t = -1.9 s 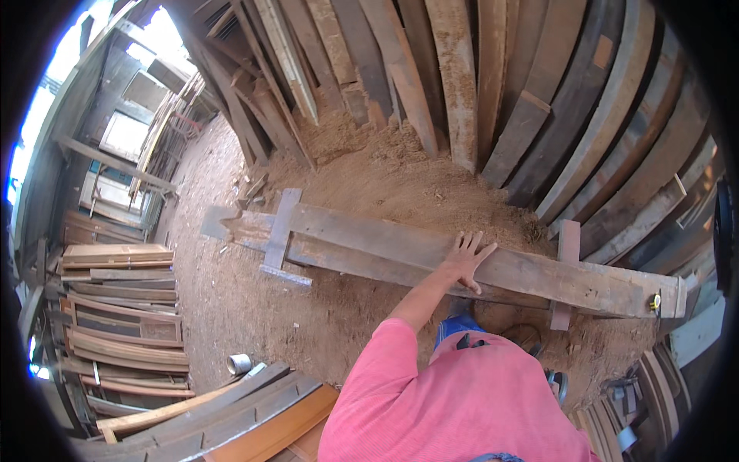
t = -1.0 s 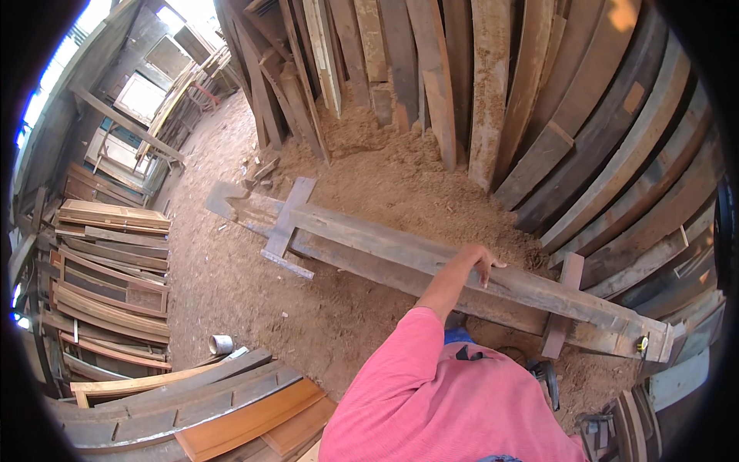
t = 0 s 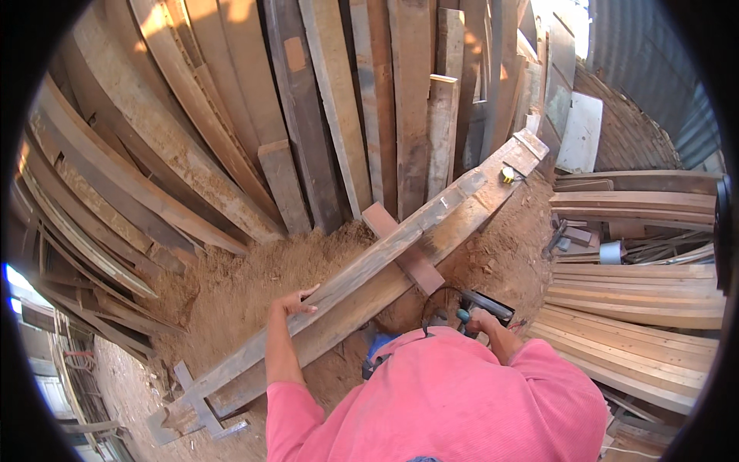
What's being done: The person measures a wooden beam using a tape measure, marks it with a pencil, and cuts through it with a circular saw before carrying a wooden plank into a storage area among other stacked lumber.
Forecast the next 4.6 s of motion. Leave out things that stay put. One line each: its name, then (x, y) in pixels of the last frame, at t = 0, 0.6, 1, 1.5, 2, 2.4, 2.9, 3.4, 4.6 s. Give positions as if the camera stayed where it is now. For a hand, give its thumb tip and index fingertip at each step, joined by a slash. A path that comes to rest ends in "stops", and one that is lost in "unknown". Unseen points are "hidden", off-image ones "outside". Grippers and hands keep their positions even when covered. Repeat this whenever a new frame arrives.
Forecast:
long weathered wooden beam: (341, 286) (338, 297) (339, 301) (310, 323) stops
teal circular saw: (482, 311) (493, 313) (489, 307) hidden hidden hidden hidden (457, 314) (492, 341)
T-shaped wooden saw guide: (199, 403) (199, 403) (199, 403) (199, 403) (199, 403) (199, 403) (199, 403) (202, 404) (381, 233)
left hand: (315, 315)/(319, 285) (330, 335)/(322, 298) (335, 337)/(329, 306) (287, 365)/(263, 359) (243, 391)/(240, 400) (242, 391)/(250, 396) (235, 393)/(240, 401) (236, 424)/(242, 421) (373, 344)/(383, 321)

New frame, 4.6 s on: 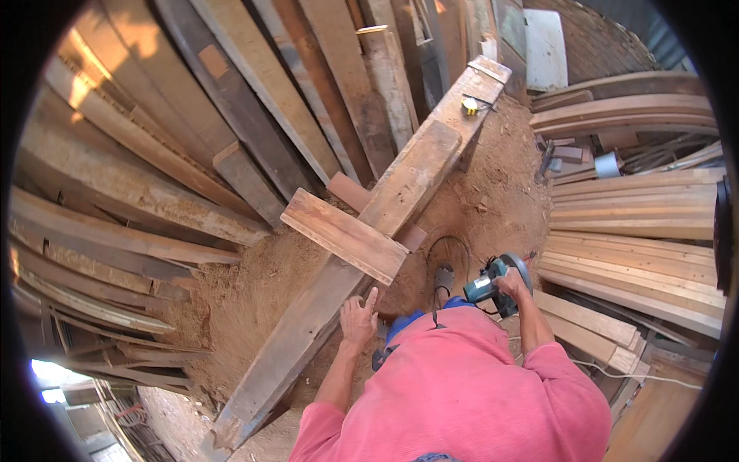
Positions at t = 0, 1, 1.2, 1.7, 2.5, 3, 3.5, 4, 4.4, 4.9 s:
teal circular saw: (499, 284) (484, 203) (476, 202) (456, 207) (425, 221) (413, 233) (403, 229) (385, 220) (380, 215) (370, 204)
left hand: (373, 314)/(376, 290) (376, 282)/(381, 252) (377, 282)/(380, 254) (379, 280)/(383, 253) (383, 279)/(352, 247) stops
right hand: (496, 280)/(499, 281) (485, 221)/(485, 209) (480, 222)/(476, 206) (459, 232)/(454, 214) (437, 240)/(435, 227) (428, 256)/(426, 243) (419, 254)/(415, 242) (402, 241)/(397, 230) (394, 235)/(389, 224) (379, 223)/(378, 213)

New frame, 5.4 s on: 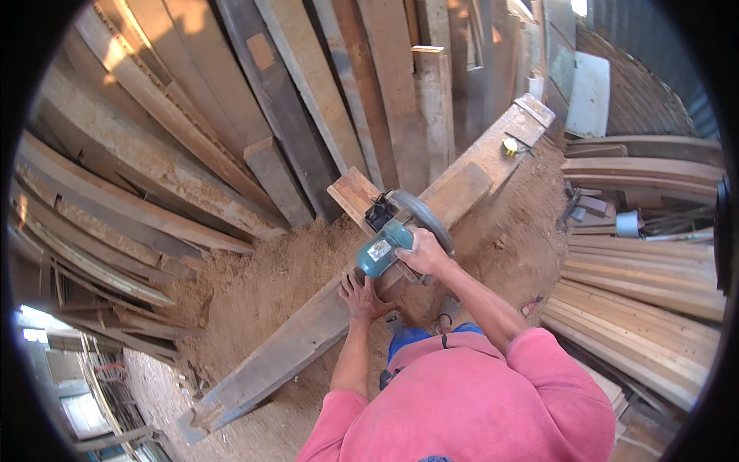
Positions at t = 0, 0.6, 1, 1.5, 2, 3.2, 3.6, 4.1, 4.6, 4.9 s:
long weathered wooden beam: (315, 325) (315, 325) (315, 325) (315, 325) (315, 325) (315, 325) (315, 325) (315, 325) (285, 345) (265, 352)
teal circular saw: (398, 234) (524, 282) (533, 288) (540, 274) (515, 280) (495, 285) stops
T-shaped wooden saw guide: (360, 202) (360, 202) (360, 202) (378, 232) (344, 245) (329, 267) (272, 308) (303, 269) (328, 256) (324, 245)
left hand: (390, 305)/(366, 268) (394, 301)/(372, 265) (371, 316)/(351, 278) (366, 324)/(359, 278) (348, 338)/(338, 296) (339, 313)/(338, 309) (292, 339)/(292, 338) (303, 286)/(311, 277) (347, 331)/(336, 301) (340, 320)/(332, 287)
right hand: (400, 251)/(402, 236) (522, 285)/(525, 272) (526, 296)/(528, 290) (532, 284)/(531, 282) (504, 296)/(504, 289) (424, 282)/(427, 273) (355, 320)/(354, 303) (321, 293)/(321, 281) (315, 251)/(322, 252) (313, 228)/(315, 229)

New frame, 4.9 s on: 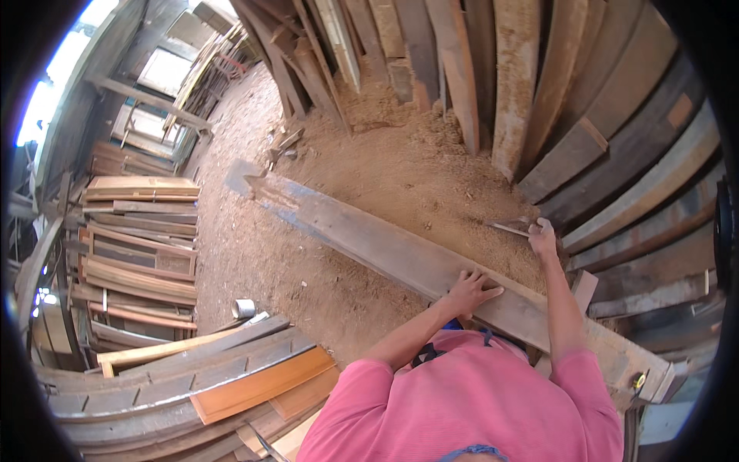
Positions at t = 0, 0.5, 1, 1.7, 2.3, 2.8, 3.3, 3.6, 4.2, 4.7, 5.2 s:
long weathered wooden beam: (404, 256) (407, 240) (392, 237) (402, 239) (417, 257) (409, 266) (419, 271) (422, 272) (413, 260) (373, 255) (375, 265)
left hand: (472, 307)/(503, 286) (497, 293)/(505, 270) (353, 228)/(334, 206) (355, 235)/(350, 212) (380, 255)/(392, 232) (394, 274)/(408, 250) (411, 277)/(412, 286) (422, 270)/(423, 271) (404, 278)/(422, 264) (365, 263)/(374, 248) (375, 273)/(384, 252)
right hand: (536, 224)/(534, 224) (493, 259)/(497, 265) (468, 292)/(481, 254) (473, 287)/(488, 258) (455, 292)/(465, 266) (538, 327)/(562, 325) (597, 335)/(595, 339) (583, 327)/(573, 330) (556, 291)/(558, 277) (492, 300)/(502, 269) (511, 339)/(530, 284)

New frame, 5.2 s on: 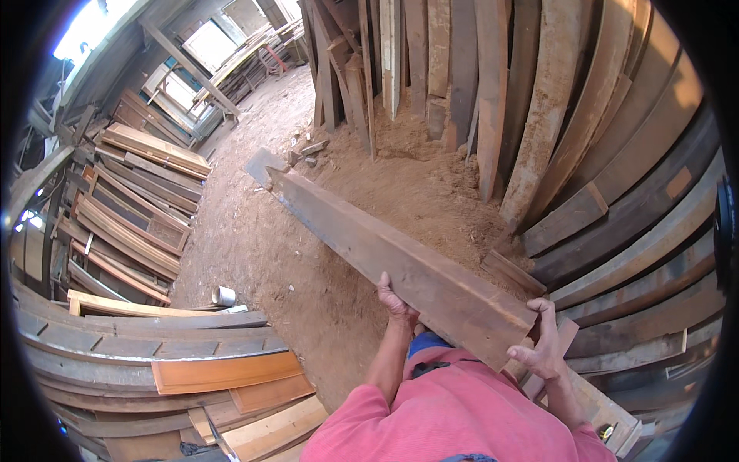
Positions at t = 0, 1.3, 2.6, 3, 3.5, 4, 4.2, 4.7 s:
long weathered wooden beam: (393, 263) (355, 275) (425, 296) (406, 290) (399, 287) (412, 299) (435, 312) (417, 278)
yellow tape measure: (605, 432) (605, 432) (605, 432) (605, 432) (605, 432) (599, 425) (613, 423) (513, 294)
left hand: (388, 272)/(399, 257) (316, 272)/(325, 249) (398, 290)/(379, 276) (384, 282)/(373, 272) (406, 286)/(394, 276) (426, 279)/(412, 270) (447, 285)/(434, 274) (455, 297)/(448, 287)
right hand: (506, 350)/(529, 308) (447, 374)/(418, 336) (562, 348)/(568, 348) (584, 422)/(590, 431) (588, 433)/(597, 443) (587, 422)/(592, 430) (599, 417)/(601, 420) (500, 304)/(506, 296)

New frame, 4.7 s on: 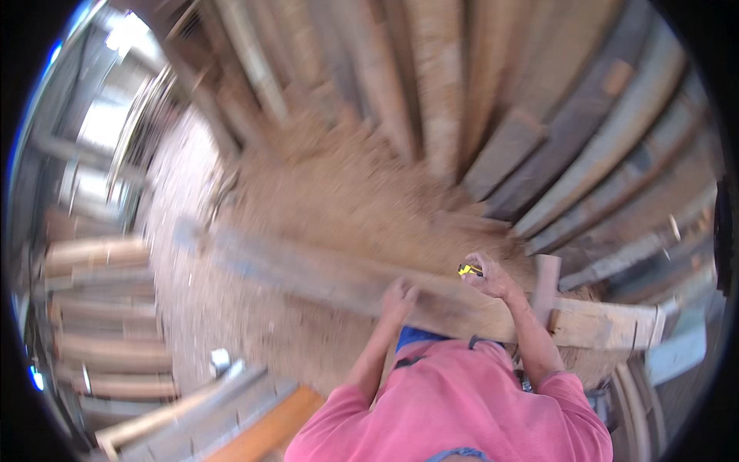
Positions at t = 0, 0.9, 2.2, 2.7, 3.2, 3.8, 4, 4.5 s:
long weathered wooden beam: (369, 286) (339, 278) (335, 280) (340, 280) (338, 268) (339, 263) (334, 263) (332, 273)
yellow tape measure: (471, 270) (338, 261) (339, 263) (370, 274) (380, 268) (384, 265) (383, 266) (368, 271)
left hand: (416, 288)/(405, 278) (356, 308)/(354, 307) (356, 301)/(355, 302) (369, 293)/(361, 299) (358, 282)/(355, 286) (363, 273)/(355, 278) (362, 276)/(353, 281) (354, 296)/(351, 291)
right hand: (464, 278)/(467, 264) (367, 259)/(359, 254) (365, 266)/(355, 263) (393, 274)/(390, 263) (398, 266)/(398, 256) (400, 267)/(402, 255) (399, 268)/(400, 256) (389, 272)/(386, 264)

